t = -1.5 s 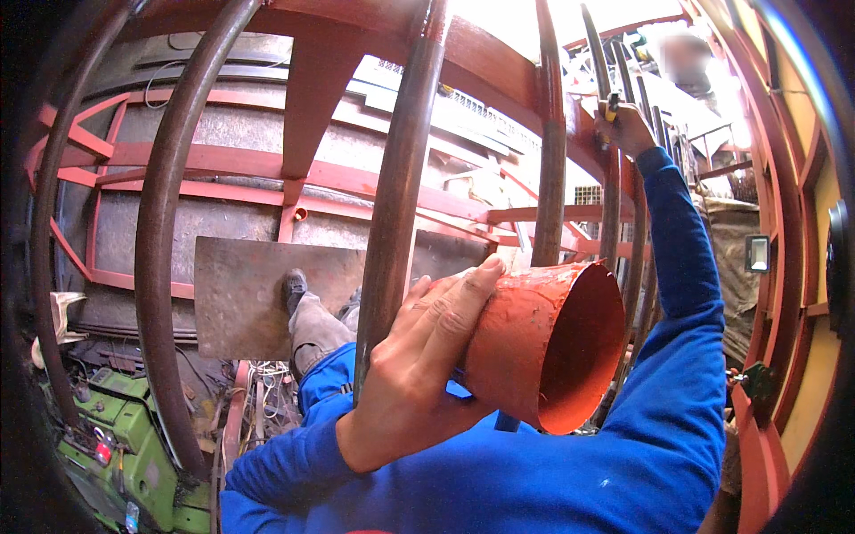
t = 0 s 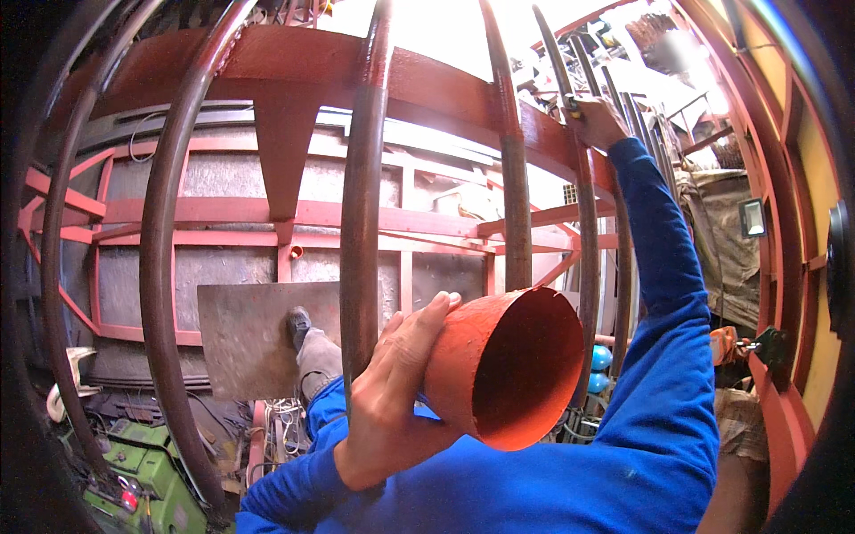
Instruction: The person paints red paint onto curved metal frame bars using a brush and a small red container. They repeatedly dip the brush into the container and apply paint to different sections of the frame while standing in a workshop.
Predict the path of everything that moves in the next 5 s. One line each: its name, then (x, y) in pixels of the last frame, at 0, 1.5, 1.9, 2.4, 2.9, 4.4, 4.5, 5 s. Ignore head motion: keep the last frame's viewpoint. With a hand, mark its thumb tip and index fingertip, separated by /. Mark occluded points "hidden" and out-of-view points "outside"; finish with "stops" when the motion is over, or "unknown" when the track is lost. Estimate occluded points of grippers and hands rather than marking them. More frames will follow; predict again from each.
red paint container: (497, 366) (486, 373) (423, 371) (489, 348) (534, 308) (537, 354) (512, 382) (416, 440)
yellow-handled paintbrush: (574, 111) (581, 113) (645, 172) (644, 254) (609, 282) (616, 289) (620, 291) (639, 208)
left hand: (482, 398)/(439, 301) (476, 398)/(417, 309) (464, 394)/(400, 303) (513, 359)/(448, 251) (542, 325)/(490, 244) (569, 385)/(498, 319) (553, 402)/(448, 351) (473, 445)/(343, 430)
right hand: (570, 115)/(575, 113) (568, 114)/(577, 120) (631, 163)/(637, 161) (658, 255)/(647, 247) (614, 297)/(607, 284) (632, 303)/(622, 293) (640, 307)/(629, 299) (647, 219)/(641, 209)

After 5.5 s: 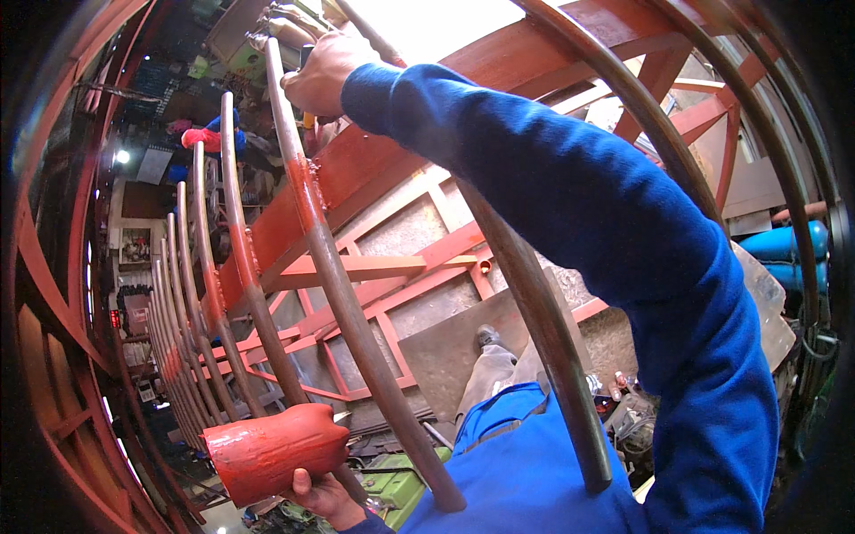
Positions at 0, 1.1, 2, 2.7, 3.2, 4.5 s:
yellow-handled paintbrush: (307, 80) (280, 137) (315, 168) (307, 152) (325, 165) (316, 120)
right hand: (293, 87)/(323, 80) (275, 147)/(301, 136) (305, 179)/(325, 150) (292, 156)/(328, 142) (306, 172)/(343, 150) (295, 112)/(324, 112)

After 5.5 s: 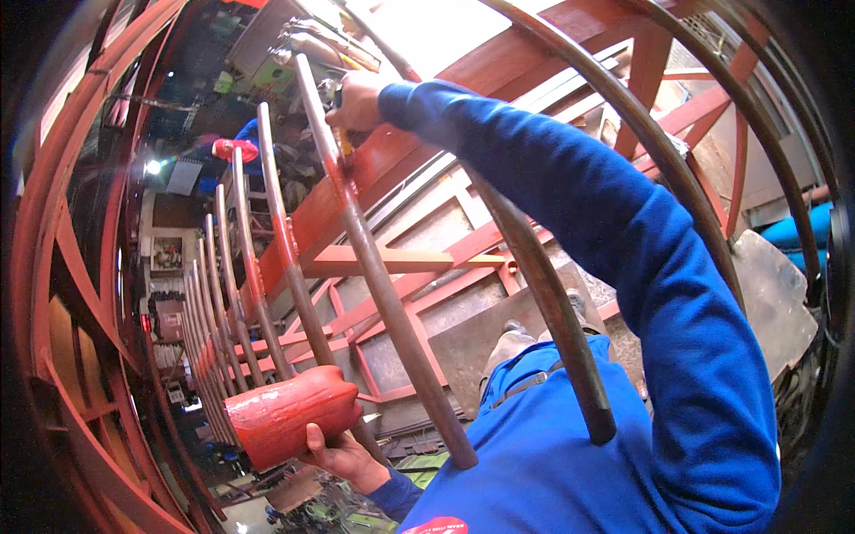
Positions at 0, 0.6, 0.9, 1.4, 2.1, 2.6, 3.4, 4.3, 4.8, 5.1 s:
red paint container: (293, 417) (296, 432) (297, 448) (285, 446) (277, 444) (278, 455) (279, 461) (274, 458) (273, 460) (274, 468)
yellow-handled paintbrush: (342, 127) (322, 130) (286, 215) (301, 222) (304, 226) (289, 212) (291, 224) (281, 224) (277, 214) (277, 222)
left hand: (311, 426)/(277, 413) (313, 442)/(281, 429) (309, 456)/(283, 448) (296, 454)/(274, 445) (288, 455)/(268, 443) (289, 464)/(269, 450) (290, 471)/(268, 460) (284, 468)/(264, 456) (285, 470)/(262, 458) (287, 477)/(264, 466)
right hand: (328, 119)/(357, 110) (288, 137)/(322, 111) (262, 208)/(293, 186) (289, 208)/(317, 199) (292, 207)/(309, 203) (279, 191)/(298, 178) (280, 206)/(295, 199) (267, 202)/(280, 188) (268, 195)/(283, 185) (266, 203)/(278, 190)

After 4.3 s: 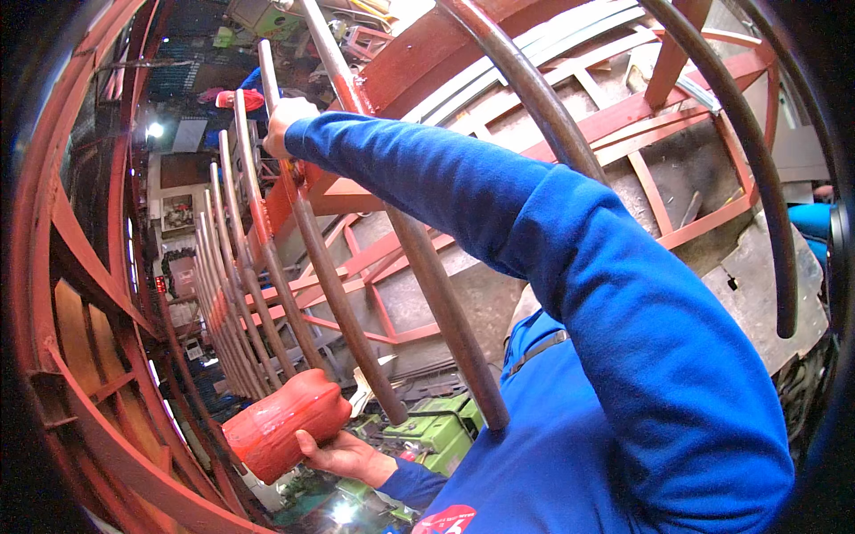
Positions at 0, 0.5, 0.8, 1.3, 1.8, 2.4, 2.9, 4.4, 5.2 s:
red paint container: (286, 425) (285, 426) (286, 435) (298, 454) (298, 442) (291, 435) (262, 414) (260, 420) (258, 422)
yellow-handled paintbrush: (286, 160) (281, 150) (281, 158) (283, 161) (292, 146) (256, 204) (261, 210) (265, 217) (268, 221)
left hand: (297, 437)/(276, 421) (297, 439)/(274, 424) (301, 447)/(276, 432) (311, 461)/(288, 452) (308, 448)/(288, 444) (301, 443)/(287, 438) (266, 422)/(255, 415) (266, 427)/(257, 420) (264, 429)/(255, 422)
right hand: (269, 138)/(283, 122) (269, 130)/(287, 118) (267, 139)/(281, 123) (260, 135)/(278, 121) (264, 138)/(289, 115) (236, 198)/(254, 179) (248, 208)/(263, 187) (252, 216)/(261, 196) (259, 219)/(267, 204)

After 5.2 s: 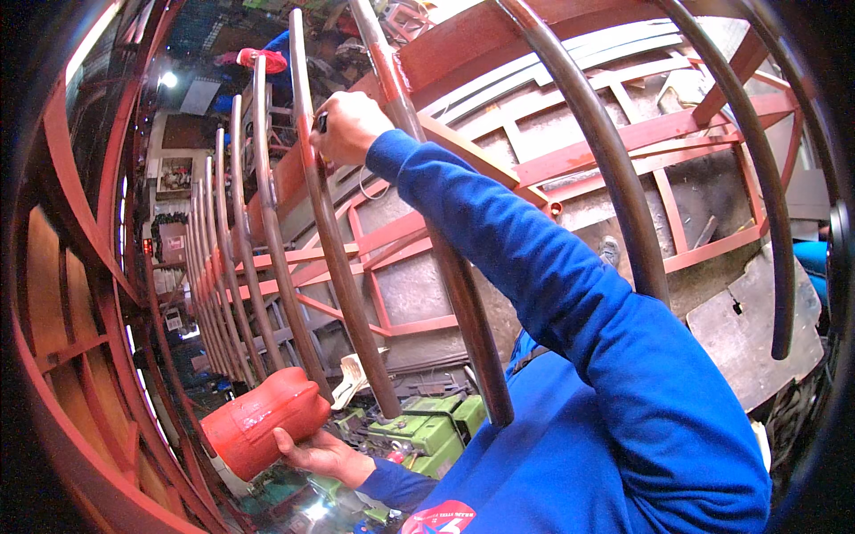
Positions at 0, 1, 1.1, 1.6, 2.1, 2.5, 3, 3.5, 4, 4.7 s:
red paint container: (263, 422) (276, 418) (276, 415) (283, 408) (284, 416) (275, 418) (292, 421) (293, 404) (276, 410) (266, 418)
yellow-handled paintbrush: (323, 142) (328, 126) (335, 146) (341, 141) (342, 129) (332, 192) (336, 238) (355, 198) (389, 153) (397, 145)
left hand: (276, 434)/(256, 421) (283, 427)/(265, 417) (283, 424)/(265, 414) (290, 417)/(274, 408) (291, 422)/(275, 417) (285, 426)/(272, 419) (304, 428)/(293, 415) (307, 411)/(283, 412) (285, 417)/(269, 414) (268, 419)/(256, 426)
right hand: (313, 135)/(326, 121) (318, 122)/(328, 104) (322, 134)/(334, 116) (335, 128)/(338, 116) (346, 122)/(356, 113) (326, 203)/(333, 193) (334, 240)/(333, 226) (362, 192)/(370, 185) (393, 144)/(402, 133) (401, 130)/(410, 123)

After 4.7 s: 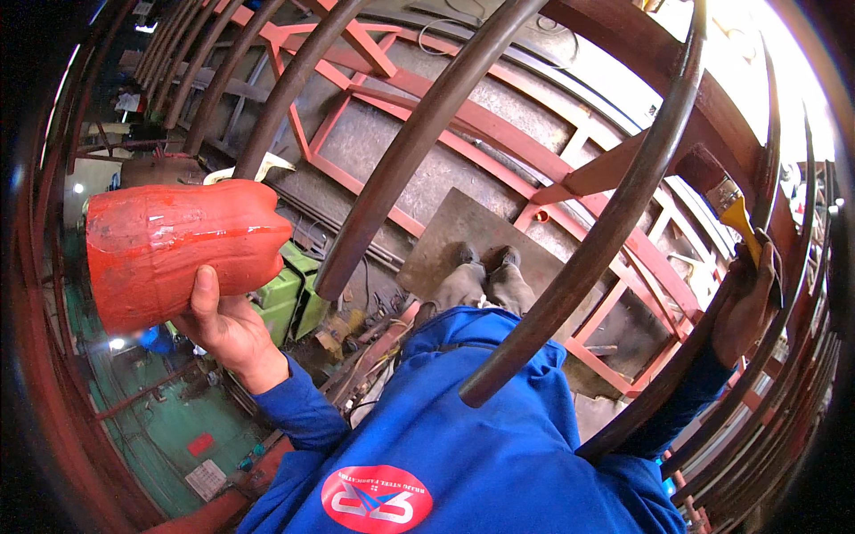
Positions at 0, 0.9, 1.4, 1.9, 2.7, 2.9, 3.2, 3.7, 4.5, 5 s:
red paint container: (187, 251) (173, 209) (173, 164) (178, 124) (224, 139) (221, 143) (223, 143) (231, 133) (226, 121) (228, 120)
yellow-handled paintbrush: (735, 214) (755, 241) (780, 127) outside (195, 48) (158, 129) (188, 139) (163, 117) (171, 95) (167, 98)
left hand: (200, 269)/(153, 248) (185, 228)/(158, 207) (189, 179)/(160, 166) (198, 144)/(176, 125) (245, 157)/(198, 135) (247, 160)/(192, 137) (252, 162)/(194, 146) (250, 161)/(204, 143) (248, 150)/(198, 129) (247, 147)/(201, 129)
right hand: (768, 254)/(759, 237) (752, 281)/(776, 264) (768, 173)/(790, 152) (694, 34)/(719, 7) (193, 68)/(198, 55) (160, 142)/(154, 132) (196, 135)/(187, 128) (167, 118)/(159, 111) (173, 91)/(167, 84) (172, 94)/(160, 90)

